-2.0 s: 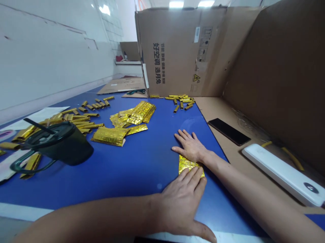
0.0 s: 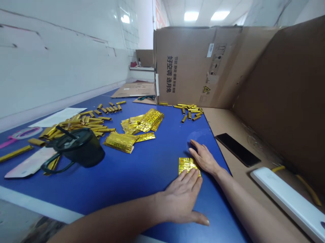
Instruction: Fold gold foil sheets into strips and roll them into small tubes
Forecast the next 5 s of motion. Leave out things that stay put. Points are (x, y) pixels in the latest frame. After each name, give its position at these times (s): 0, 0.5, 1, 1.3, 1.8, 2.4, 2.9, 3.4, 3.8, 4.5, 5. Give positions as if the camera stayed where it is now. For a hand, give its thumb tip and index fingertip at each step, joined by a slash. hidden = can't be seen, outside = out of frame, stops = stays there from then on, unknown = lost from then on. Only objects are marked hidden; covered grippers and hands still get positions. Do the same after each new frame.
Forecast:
right hand: (190, 149)/(190, 141) (191, 147)/(192, 140) (191, 148)/(192, 139) (184, 155)/(188, 142) unknown

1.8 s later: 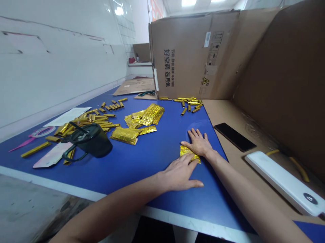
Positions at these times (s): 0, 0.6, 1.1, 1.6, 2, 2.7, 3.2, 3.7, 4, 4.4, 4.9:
left hand: (205, 189)/(200, 161) (207, 212)/(200, 169) (204, 185)/(201, 161) (204, 188)/(199, 166) (205, 193)/(199, 165) (198, 177)/(198, 163) (190, 162)/(189, 160) (191, 163)/(191, 160) (189, 157)/(191, 159) (188, 158)/(191, 155) (188, 159)/(187, 161)

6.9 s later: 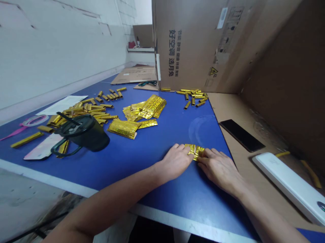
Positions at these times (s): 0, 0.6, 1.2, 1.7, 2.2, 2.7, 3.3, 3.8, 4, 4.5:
gold foil sheet: (195, 152) (195, 152) (195, 152) (194, 156) (193, 159) (195, 155) (194, 161) (194, 167) (194, 169) (195, 171)
left hand: (189, 159)/(191, 158) (192, 165)/(191, 160) (190, 155)/(192, 157) (190, 152)/(190, 152) (192, 158)/(187, 155) (190, 156)/(188, 155) (197, 153)/(195, 162) (200, 158)/(199, 166) (200, 158)/(200, 169) (200, 163)/(195, 167)
right hand: (201, 163)/(198, 163) (201, 160)/(198, 162) (202, 158)/(196, 157) (202, 153)/(201, 157) (201, 155)/(199, 158) (201, 154)/(199, 150) (202, 155)/(201, 161) (201, 158)/(200, 164) stops

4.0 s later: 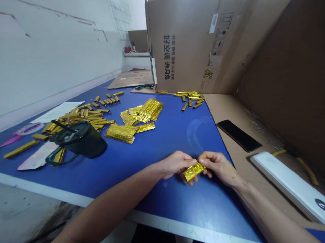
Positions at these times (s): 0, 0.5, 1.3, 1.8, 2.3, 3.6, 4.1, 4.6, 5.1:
gold foil sheet: (193, 171) (194, 174) (196, 166) (198, 163) (192, 157) (191, 158) (190, 159) (190, 160) (191, 161)
left hand: (198, 160)/(199, 171) (199, 166)/(194, 170) (198, 169)/(197, 171) (199, 170)/(199, 171) (187, 153)/(190, 158) (188, 159)/(187, 160) (188, 158)/(189, 158) (187, 158)/(186, 161) (187, 162)/(187, 164)
right hand: (199, 160)/(199, 166) (198, 161)/(201, 167) (201, 154)/(203, 162) (202, 153)/(205, 160) (200, 157)/(196, 161) (195, 161)/(192, 162) (197, 161)/(192, 161) (197, 160)/(197, 165) (198, 163)/(197, 166)

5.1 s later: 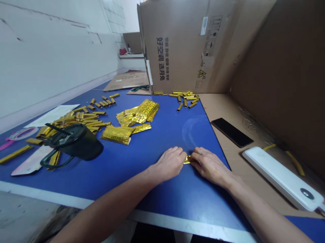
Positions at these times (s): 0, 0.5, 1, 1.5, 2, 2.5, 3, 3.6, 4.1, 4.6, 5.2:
gold foil sheet: (187, 159) (188, 160) (186, 160) (188, 153) (188, 153) (189, 154) (185, 151) (184, 152) (184, 169) (186, 156) (185, 156)
left hand: (183, 160)/(183, 162) (185, 163)/(184, 164) (184, 164)/(183, 160) (189, 158)/(185, 156) (191, 158)/(188, 163) (191, 161)/(188, 163) (185, 145)/(182, 147) (190, 149)/(186, 153) (188, 164)/(189, 168) (184, 151)/(183, 154) (180, 152)/(181, 154)
right hand: (193, 161)/(192, 164) (192, 160)/(191, 164) (192, 160)/(193, 164) (196, 149)/(196, 160) (194, 150)/(195, 161) (194, 151)/(195, 161) (184, 160)/(185, 170) (184, 158)/(190, 168) (187, 157)/(190, 163) (191, 151)/(196, 161) (191, 153)/(194, 159)

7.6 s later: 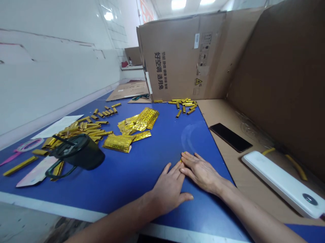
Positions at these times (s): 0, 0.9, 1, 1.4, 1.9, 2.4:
left hand: (193, 199)/(188, 169) (189, 174)/(184, 152) (193, 183)/(187, 156) (184, 178)/(179, 153) (198, 208)/(190, 169) (198, 208)/(190, 169)
right hand: (182, 171)/(180, 158) (184, 173)/(182, 157) (184, 173)/(182, 156) (187, 169)/(183, 156) (186, 166)/(181, 159) (183, 164)/(181, 156)

